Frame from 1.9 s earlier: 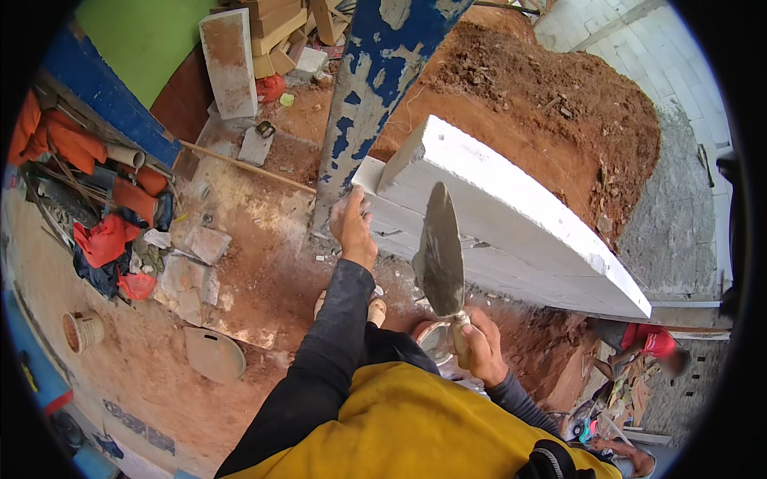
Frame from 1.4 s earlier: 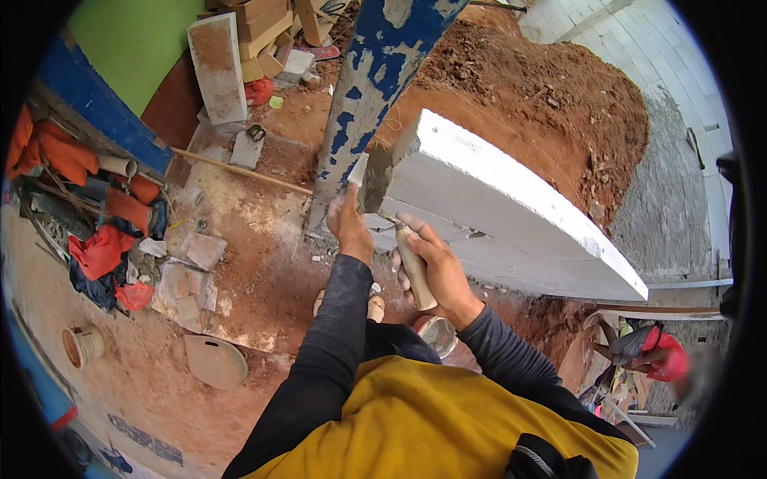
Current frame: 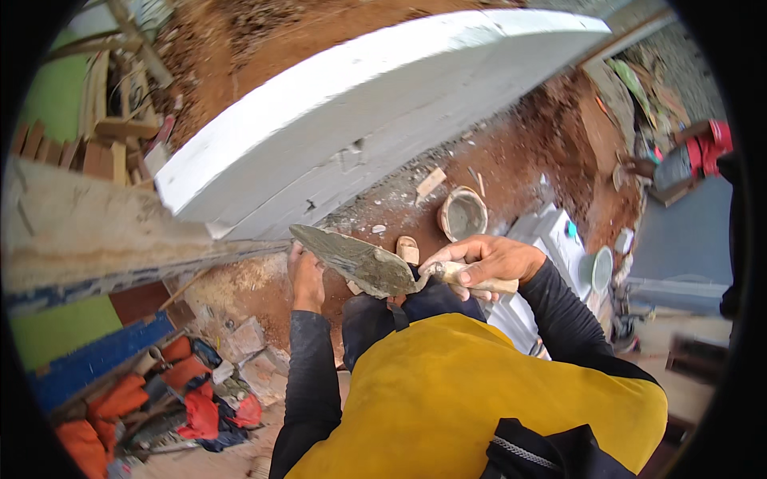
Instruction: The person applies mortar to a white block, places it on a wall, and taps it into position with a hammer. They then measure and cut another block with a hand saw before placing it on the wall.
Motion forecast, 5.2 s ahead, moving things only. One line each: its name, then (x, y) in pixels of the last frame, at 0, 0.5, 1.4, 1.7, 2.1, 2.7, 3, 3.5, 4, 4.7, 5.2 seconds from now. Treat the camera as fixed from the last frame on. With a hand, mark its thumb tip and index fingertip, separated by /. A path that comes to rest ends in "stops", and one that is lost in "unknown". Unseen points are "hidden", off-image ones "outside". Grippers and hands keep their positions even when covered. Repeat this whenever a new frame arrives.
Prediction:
pointed trowel with wooden handle: (374, 267) (517, 277) (507, 339) (509, 374) (526, 371) (495, 263) (472, 224) (456, 230) (473, 233) (488, 239) (498, 243)
small cut white block: hidden (557, 315) (557, 315) (557, 324) (565, 324) (493, 231) (436, 242) (444, 227) (441, 224) (495, 221) (497, 214)
hatchet hammer with wooden handle: hidden (589, 309) (558, 329) (549, 322) stops
left hand: (312, 241)/(311, 231) (475, 209)/(471, 196) (542, 309)/(551, 292) (543, 300)/(544, 315) (561, 308)/(569, 316) (480, 238)/(472, 224) (429, 251)/(425, 241) (441, 233)/(441, 228) (430, 230)/(431, 227) (482, 215)/(483, 213) (484, 206)/(484, 203)
right hand: (453, 282)/(420, 271) (533, 320)/(515, 302) (500, 358)/(496, 357) (504, 367)/(499, 370) (520, 362)/(516, 366) (493, 291)/(495, 286) (477, 241)/(477, 238) (463, 242)/(465, 242) (480, 255)/(477, 258) (494, 267)/(498, 269) (502, 273)/(504, 276)

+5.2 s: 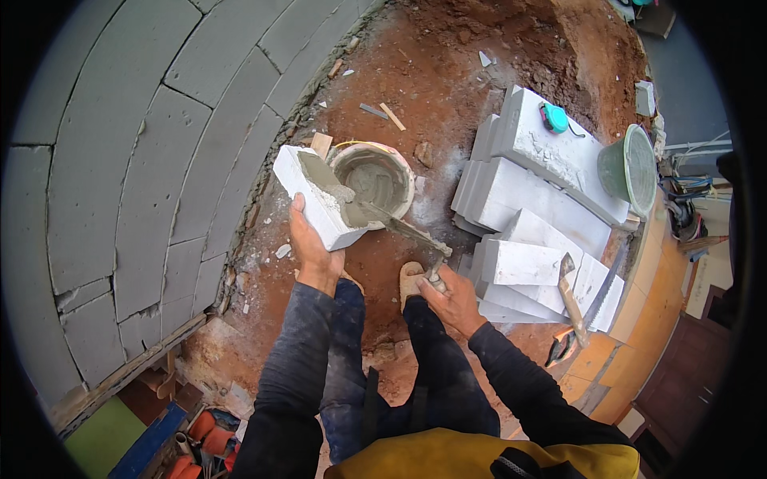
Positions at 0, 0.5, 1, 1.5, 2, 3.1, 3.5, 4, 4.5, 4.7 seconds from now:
pointed trowel with wooden handle: (395, 225) (400, 226) (424, 228) (390, 231) (446, 169) (393, 192) (389, 192) (368, 208) (370, 207) (374, 221)
small cut white block: (320, 198) (336, 183) (321, 171) (341, 185) (349, 199) (318, 246) (329, 212) (331, 207) (342, 204) (359, 189)
left hand: (299, 194)/(318, 178) (322, 176)/(339, 167) (308, 164)/(321, 165) (325, 179)/(348, 183) (351, 204)/(359, 188) (325, 260)/(316, 249) (331, 216)/(330, 214) (331, 211)/(332, 213) (336, 203)/(342, 209) (355, 184)/(356, 191)
right hand: (419, 282)/(433, 281) (432, 275)/(448, 276) (428, 282)/(433, 275) (387, 253)/(394, 233) (403, 218)/(400, 196) (396, 220)/(405, 214) (397, 212)/(400, 203) (379, 222)/(388, 227) (380, 242)/(394, 243) (385, 263)/(398, 265)

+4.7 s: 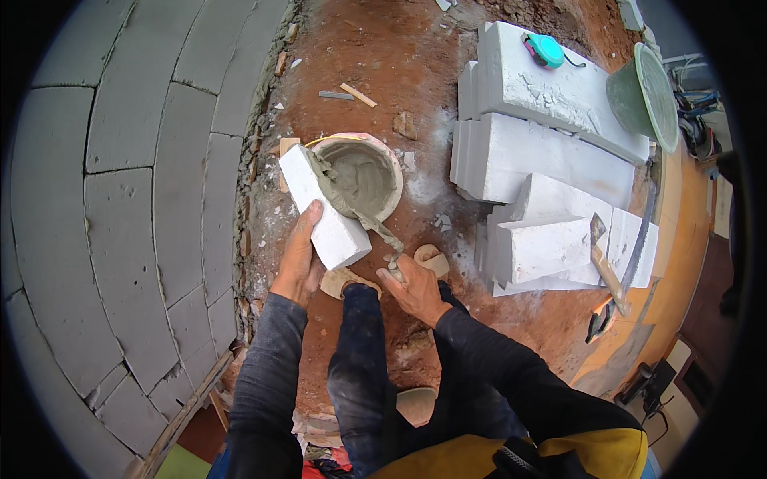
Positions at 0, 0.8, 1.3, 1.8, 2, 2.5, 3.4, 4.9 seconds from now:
pointed trowel with wooden handle: (366, 220) (392, 257) (376, 199) (368, 183) (370, 190) (361, 188) stops
small cut white block: (324, 206) (320, 205) (313, 236) (307, 256) (293, 261) (171, 409) hidden hidden
left hand: (315, 204)/(328, 202) (306, 194)/(323, 192) (275, 227)/(316, 224) (281, 257)/(314, 245) (267, 266)/(302, 243) (170, 439)/(166, 377) outside unknown
right hand: (383, 275)/(399, 272) (403, 302)/(413, 297) (392, 246)/(398, 237) (390, 231)/(399, 216) (378, 218)/(383, 187) (205, 438)/(187, 365) unknown

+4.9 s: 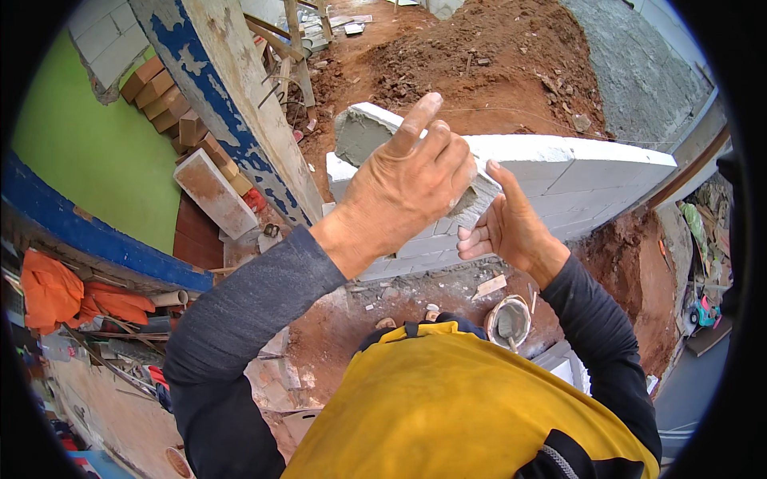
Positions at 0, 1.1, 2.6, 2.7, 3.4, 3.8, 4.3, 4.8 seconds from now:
small cut white block: (407, 162) (309, 119) (310, 161) (309, 163) (310, 181) (309, 181) (311, 184) (314, 188)
left hand: (435, 176)/(454, 154) (285, 211)/(285, 211) (319, 201)/(325, 207) (320, 202)/(325, 207) (336, 228)/(336, 226) (338, 228)/(335, 224) (335, 230)/(334, 226) (341, 236)/(338, 230)
right hand: (502, 158)/(457, 213) (335, 120)/(320, 57) (305, 160)/(294, 120) (306, 162)/(297, 122) (316, 178)/(310, 150) (320, 183)/(321, 157) (322, 184)/(319, 157) (323, 193)/(320, 166)

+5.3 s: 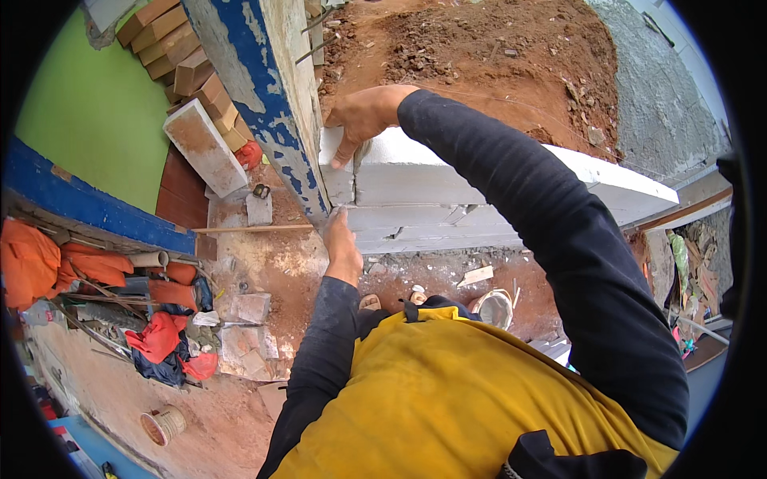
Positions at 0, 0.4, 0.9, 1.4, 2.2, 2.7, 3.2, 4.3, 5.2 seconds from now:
pointed trowel with wooden handle: (494, 314) (494, 314) (494, 314) (494, 314) (498, 328) (504, 188) (387, 164) (515, 331) (492, 330)
left hand: (343, 210)/(339, 207) (341, 211)/(337, 208) (322, 244)/(326, 239) (305, 314)/(303, 312) (329, 349)/(319, 347) (333, 304)/(332, 304) (304, 325)/(307, 325) (306, 326)/(300, 322) (399, 327)/(383, 309)
right hand: (338, 164)/(332, 134) (343, 150)/(347, 132) (382, 179)/(386, 159) (480, 359)/(486, 362) (495, 341)/(493, 346) (534, 280)/(533, 251) (427, 236)/(434, 204) (504, 347)/(514, 342) (502, 436)/(504, 439)

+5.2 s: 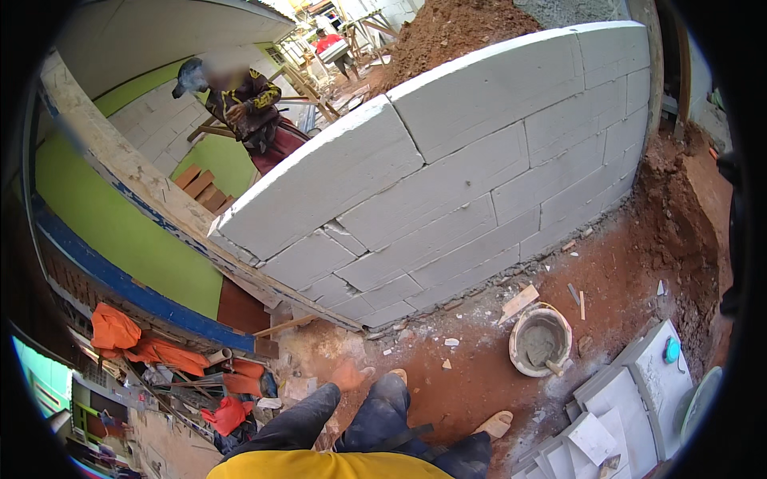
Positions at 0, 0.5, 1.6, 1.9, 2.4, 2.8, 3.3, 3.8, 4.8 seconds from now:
hatchet hammer with wooden handle: (611, 465) (561, 355) (154, 207) (155, 208) (157, 210) (159, 209) (162, 206) (166, 208) (319, 282)
left hand: (370, 371)/(359, 357) (275, 320)/(263, 324) (226, 239)/(207, 253) (225, 239)/(211, 254) (227, 239)/(219, 256) (229, 240)/(222, 258) unknown
right hand: outside (581, 381)/(581, 383) (230, 227)/(220, 204) (231, 225)/(219, 204) (231, 225)/(221, 205) (235, 224)/(222, 204) (237, 225)/(223, 206) (246, 223)/(231, 205) (370, 302)/(386, 288)

